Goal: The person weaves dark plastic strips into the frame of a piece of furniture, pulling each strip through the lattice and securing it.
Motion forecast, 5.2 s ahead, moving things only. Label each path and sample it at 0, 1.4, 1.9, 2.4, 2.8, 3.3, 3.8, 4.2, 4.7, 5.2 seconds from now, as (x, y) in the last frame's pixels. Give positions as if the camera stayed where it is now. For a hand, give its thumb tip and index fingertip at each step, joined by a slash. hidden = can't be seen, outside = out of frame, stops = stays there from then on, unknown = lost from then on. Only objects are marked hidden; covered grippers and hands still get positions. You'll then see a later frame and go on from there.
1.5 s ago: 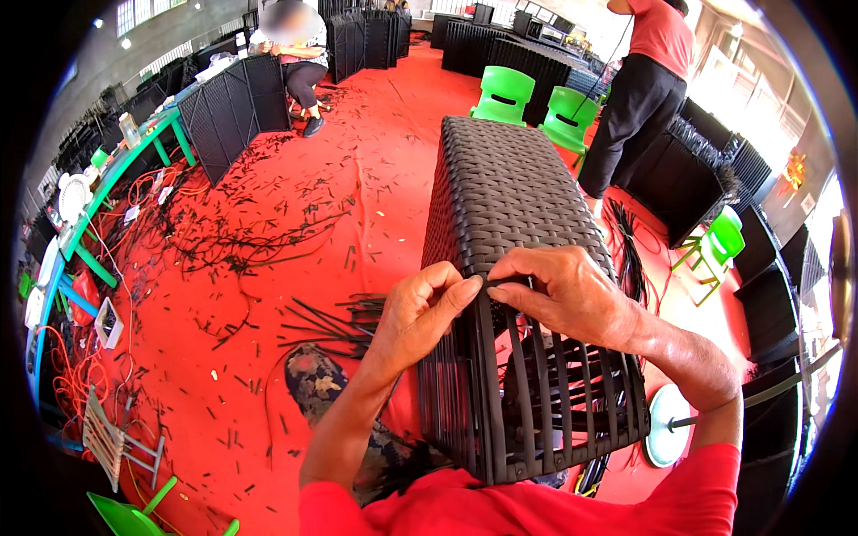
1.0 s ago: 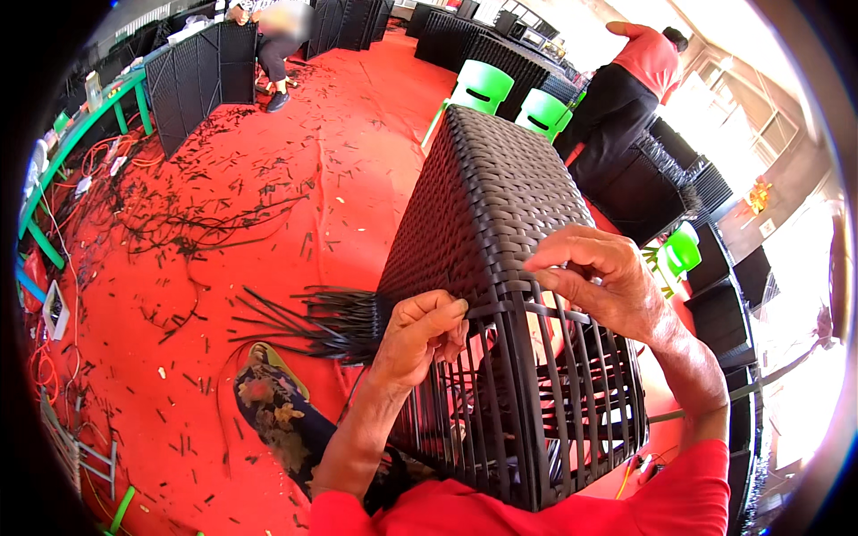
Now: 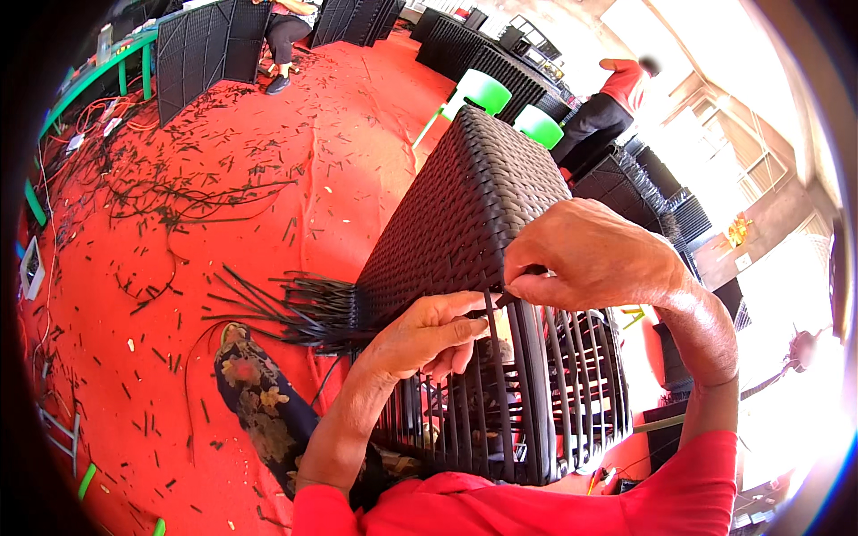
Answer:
dark woven furniture frame: (493, 295) (460, 298) (454, 301) (459, 303) (458, 310) (456, 311) (464, 311) stops
dark plastic weaving strip: (493, 303) (460, 312) (445, 320) (449, 332) (426, 334) (430, 333) (441, 335) (429, 335) (399, 334) (421, 332)
left hand: (484, 319)/(497, 314) (441, 322)/(440, 331) (419, 314)/(441, 322) (454, 342)/(470, 343) (421, 335)/(412, 344) (415, 329)/(430, 339) (437, 342)/(453, 331) (428, 343)/(419, 351) (394, 330)/(397, 338) (420, 332)/(422, 345)
right hand: (528, 279)/(536, 277) (493, 270)/(483, 257) (458, 305)/(455, 305) (461, 319)/(463, 315) (440, 306)/(437, 301) (428, 321)/(436, 318) (447, 324)/(456, 316) (428, 319)/(426, 313) (414, 338)/(413, 327) (437, 314)/(436, 313)

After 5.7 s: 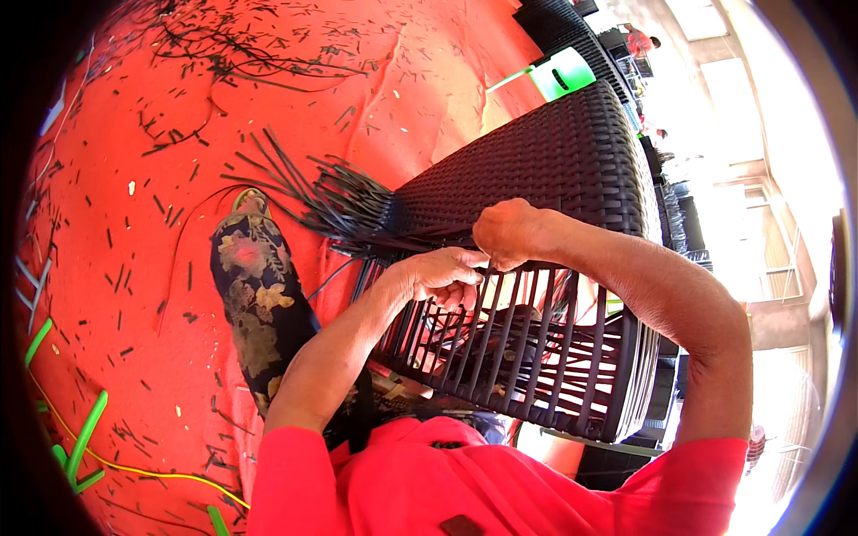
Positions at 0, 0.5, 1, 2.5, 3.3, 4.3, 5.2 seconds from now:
dark woven furniture frame: (530, 265) (530, 262) (530, 261) (522, 265) (521, 259) (564, 274) (639, 289)
dark plastic weaving strip: (487, 267) (483, 267) (473, 270) (475, 261) (464, 271) (83, 236) (496, 212)
left hand: (481, 276)/(494, 274) (481, 271)/(486, 279) (470, 275)/(458, 279) (466, 270)/(478, 267) (457, 273)/(443, 275) (61, 241)/(54, 235) (416, 283)/(427, 274)
right hand: (505, 260)/(502, 251) (498, 262)/(492, 250) (489, 256)/(480, 245) (485, 263)/(489, 262) (463, 210)/(450, 196) (650, 315)/(647, 280) (636, 311)/(644, 287)

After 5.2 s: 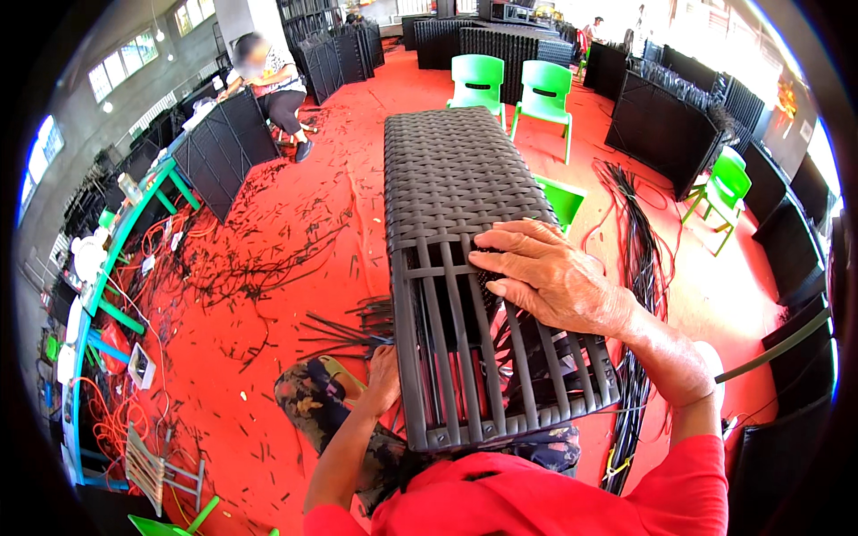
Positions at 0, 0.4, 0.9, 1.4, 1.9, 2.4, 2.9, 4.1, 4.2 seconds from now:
dark woven furniture frame: (476, 268) (485, 268) (485, 269) (502, 262) (502, 260) (510, 256) (501, 256) (483, 267) (484, 266)
dark plastic weaving strip: (436, 272) (473, 278) (474, 287) (516, 266) (494, 237) (493, 234) (493, 233) (468, 237) (468, 237)
left hand: (411, 366)/(414, 355) (298, 344)/(296, 348) (312, 287)/(313, 280) (486, 276)/(496, 258) (453, 236)/(464, 229) (454, 237)/(465, 229) (467, 237)/(474, 232) (406, 255)/(405, 238) (410, 267)/(409, 251)
right hand: (501, 287)/(487, 258) (577, 256)/(568, 235) (560, 277)/(551, 263) (535, 270)/(524, 265) (527, 258)/(517, 261) (542, 229)/(519, 256) (538, 216)/(528, 253) (566, 218)/(559, 235) (566, 214)/(558, 231)

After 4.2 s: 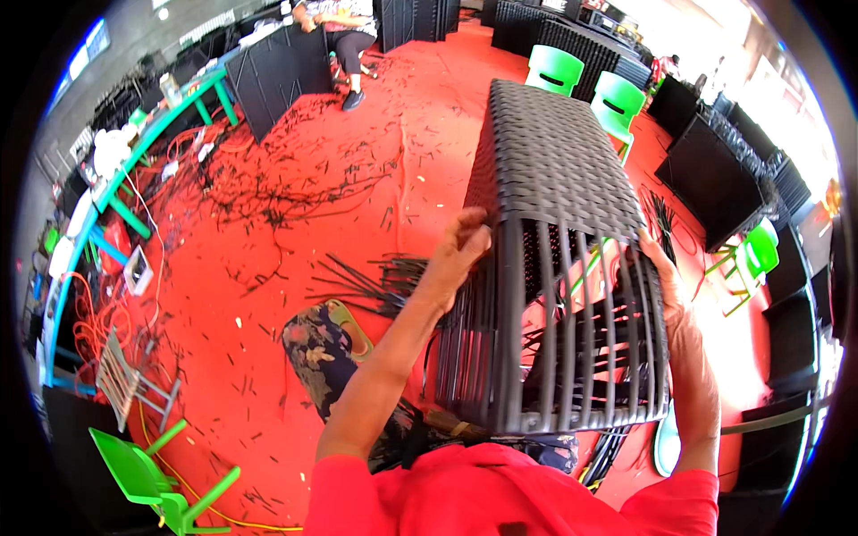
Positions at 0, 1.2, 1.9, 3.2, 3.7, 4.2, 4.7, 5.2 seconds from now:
dark woven furniture frame: (556, 255) hidden hidden hidden hidden (512, 275) (507, 248) (505, 246)
dark plastic weaving strip: (556, 221) (444, 303) (460, 313) (412, 362) (407, 360) (556, 227) (607, 235) (620, 237)
left hand: (484, 233)/(479, 216) (426, 291)/(433, 299) (454, 303)/(456, 312) (439, 367)/(440, 366) (417, 366)/(417, 363) (389, 236)/(399, 228) (522, 270)/(524, 252) (520, 275)/(516, 261)

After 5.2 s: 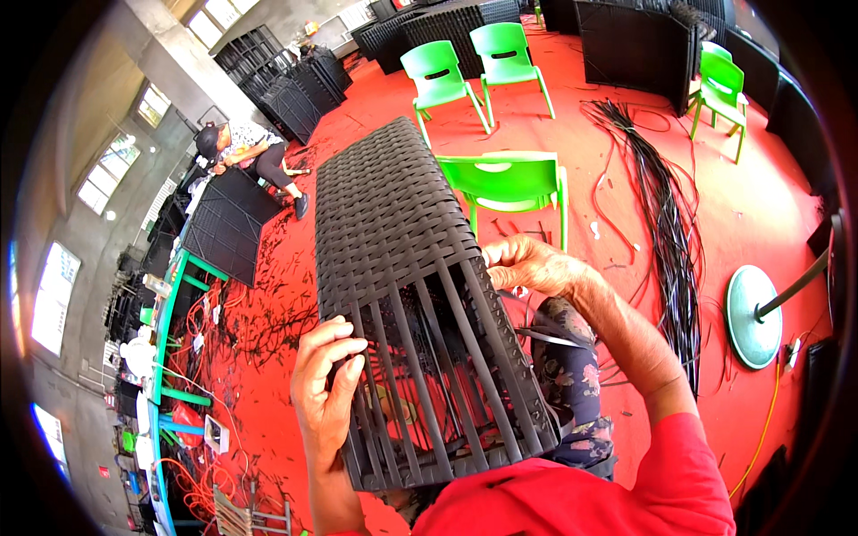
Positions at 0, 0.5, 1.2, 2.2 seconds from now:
dark plastic weaving strip: (436, 265) (517, 230) (465, 217) (476, 312)
left hand: (361, 360)/(361, 347) (391, 303)/(394, 288) (383, 207)/(395, 255) (418, 242)/(416, 262)
right hand: (485, 280)/(476, 287) (537, 193)/(539, 216) (651, 266)/(653, 269) (742, 337)/(740, 330)

